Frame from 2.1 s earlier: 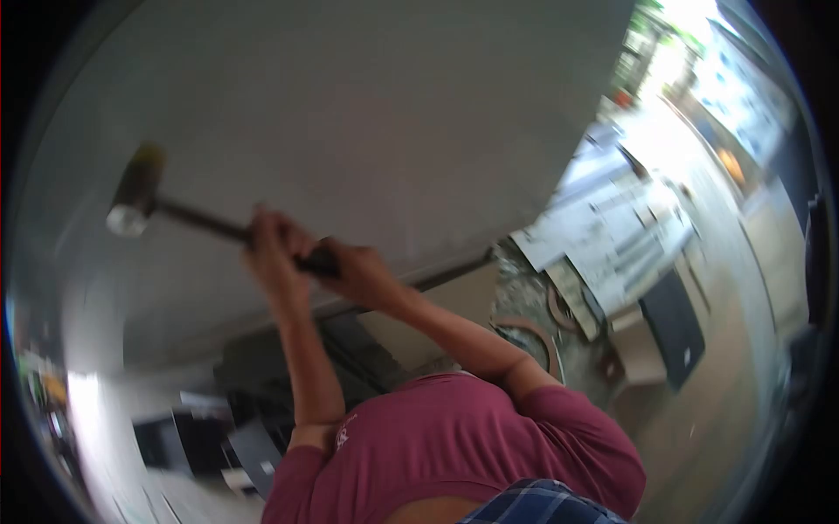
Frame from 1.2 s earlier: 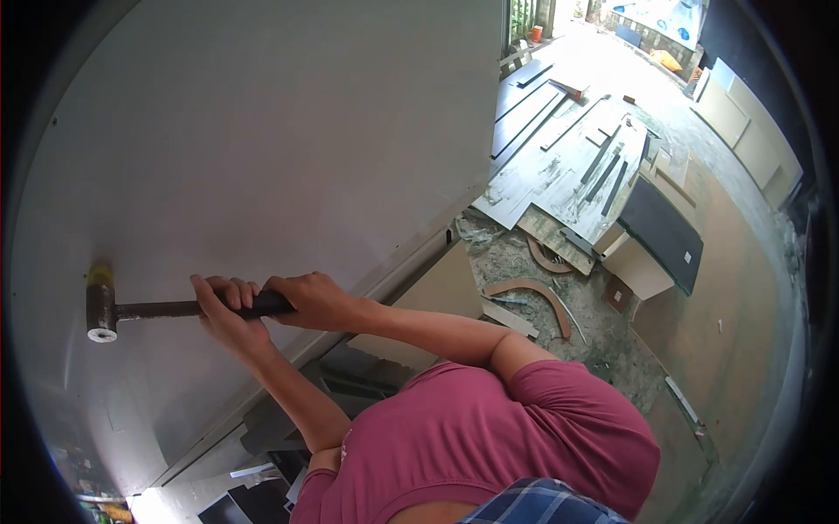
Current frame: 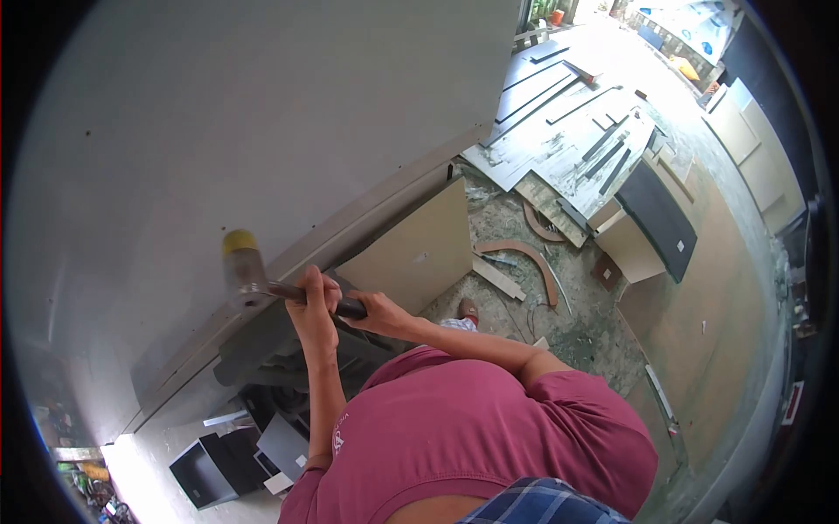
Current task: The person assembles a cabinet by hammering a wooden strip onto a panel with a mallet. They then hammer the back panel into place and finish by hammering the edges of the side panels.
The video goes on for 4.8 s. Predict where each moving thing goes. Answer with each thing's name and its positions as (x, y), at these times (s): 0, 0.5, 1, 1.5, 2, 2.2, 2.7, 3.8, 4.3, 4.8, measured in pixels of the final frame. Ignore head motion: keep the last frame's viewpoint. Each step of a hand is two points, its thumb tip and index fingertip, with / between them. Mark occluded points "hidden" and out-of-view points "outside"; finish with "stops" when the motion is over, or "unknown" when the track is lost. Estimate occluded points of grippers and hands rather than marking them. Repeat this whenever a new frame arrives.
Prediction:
yellow-tipped mallet with black grip: (285, 291) (303, 303) (306, 303) (307, 293) (327, 268) (328, 260) (348, 249) (287, 246) (289, 243) (322, 259)
left hand: (311, 268)/(330, 291) (324, 286)/(339, 311) (325, 289)/(340, 313) (329, 279)/(342, 303) (353, 247)/(366, 273) (359, 235)/(371, 262) (384, 221)/(394, 248) (288, 217)/(301, 236) unknown
right hand: (347, 319)/(349, 307) (353, 350)/(358, 344) (352, 351)/(358, 345) (352, 344)/(360, 337) (372, 321)/(379, 313) (374, 311)/(379, 303) (394, 299)/(398, 290) (375, 254)/(369, 238) (378, 247)/(372, 237) (401, 270)/(395, 255)

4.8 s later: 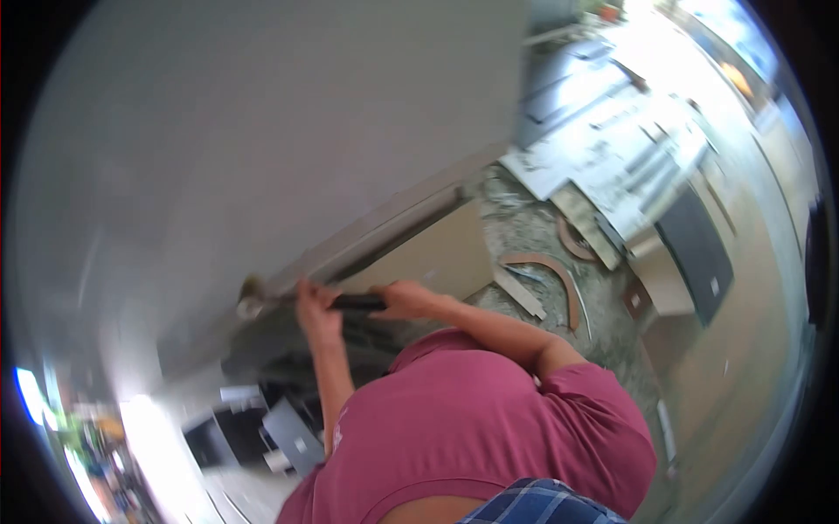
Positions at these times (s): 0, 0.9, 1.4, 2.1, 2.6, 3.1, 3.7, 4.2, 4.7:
yellow-tipped mallet with black grip: (296, 300) (339, 281) (340, 281) (150, 283) (100, 262) (106, 271) (102, 297) (85, 367) (98, 373)
left hand: (302, 275)/(311, 291) (346, 264)/(356, 277) (343, 270)/(353, 281) (142, 299)/(162, 300) (129, 295)/(134, 287) (132, 303)/(142, 297) (132, 328)/(140, 322) (115, 386)/(109, 372) (125, 387)/(119, 376)
right hand: (374, 316)/(374, 296) (401, 313)/(403, 298) (403, 322)/(404, 306) (227, 332)/(232, 312) (160, 331)/(161, 297) (167, 343)/(170, 312) (166, 366)/(169, 333) (125, 404)/(127, 377) (137, 398)/(144, 386)

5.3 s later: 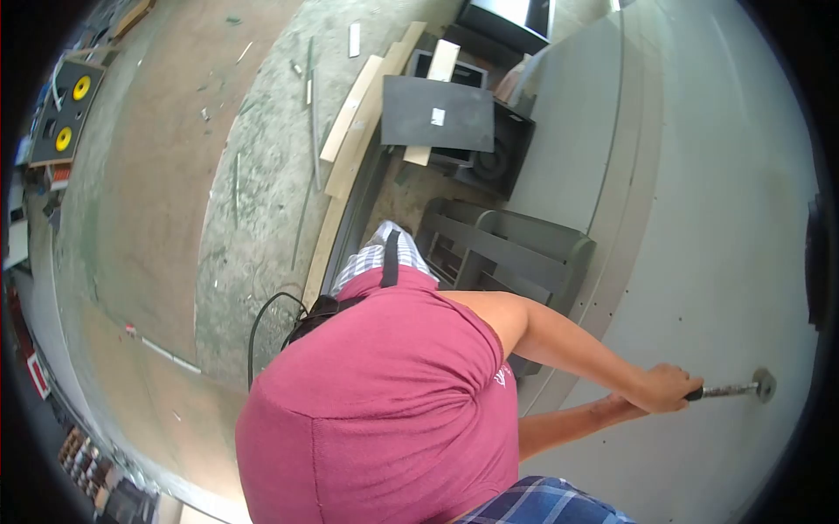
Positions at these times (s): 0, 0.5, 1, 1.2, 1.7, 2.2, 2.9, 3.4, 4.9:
yellow-tipped mallet with black grip: (718, 392) (711, 395) (690, 394) (704, 369) (793, 331) hidden (811, 270) (803, 245) hidden
left hand: (680, 405)/(690, 387) (672, 400)/(683, 380) (638, 396)/(649, 379) (648, 367)/(661, 351) (734, 329)/(762, 296) (736, 308)/(752, 294) (720, 310)/(721, 303) (689, 279)/(689, 274) unknown
right hand: (618, 304)/(610, 300) (560, 314)/(554, 308) (529, 355)/(523, 346) (545, 320)/(539, 311) (749, 298)/(743, 283) (781, 263)/(778, 263) (779, 248)/(773, 248) (761, 216)/(753, 223) unknown

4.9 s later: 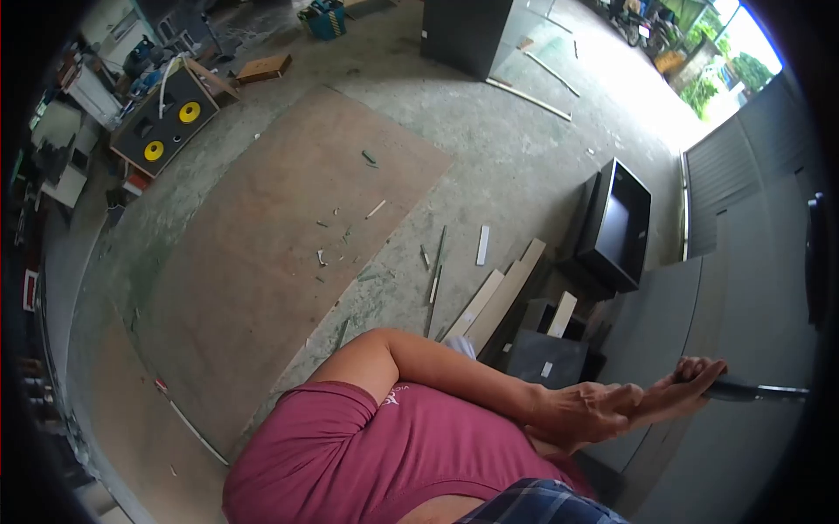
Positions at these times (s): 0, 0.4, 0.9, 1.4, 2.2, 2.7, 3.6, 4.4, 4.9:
yellow-tipped mallet with black grip: (763, 392) (759, 263) (762, 195) (734, 138) (736, 109) (787, 176) hidden (810, 249) (808, 274)
left hand: (609, 431)/(611, 423) (625, 323)/(627, 311) (675, 227)/(678, 220) (668, 147)/(673, 141) (671, 105)/(682, 105) (701, 132)/(711, 138) (700, 116)/(703, 123) (709, 139)/(707, 143) (705, 151)/(700, 158)
right hand: (723, 359)/(703, 371) (714, 243)/(707, 244) (728, 183)/(726, 187) (720, 142)/(716, 145) (720, 116)/(721, 122) (767, 174)/(769, 180) (803, 234)/(801, 237) (796, 247)/(794, 249) (794, 270)/(792, 272)

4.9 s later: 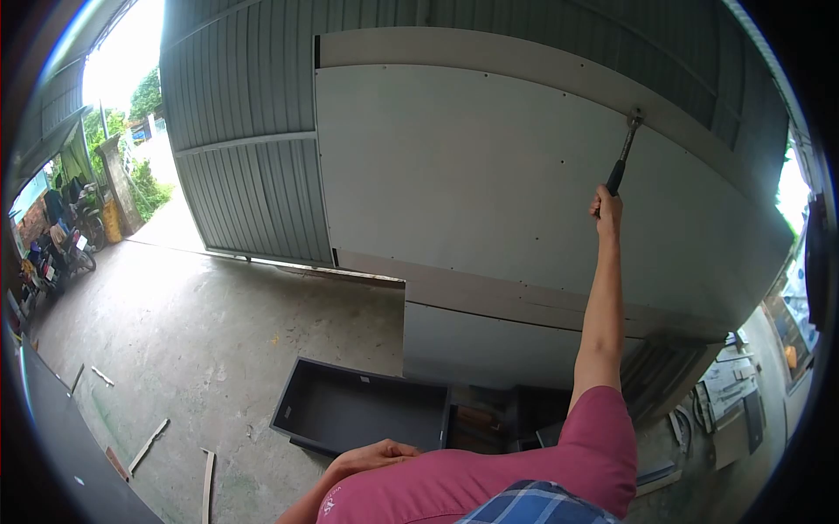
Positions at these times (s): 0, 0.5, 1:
yellow-tipped mallet with black grip: (624, 155) (619, 159) (583, 146)
right hand: (599, 185)/(602, 193) (597, 191)/(599, 198) (559, 184)/(560, 183)

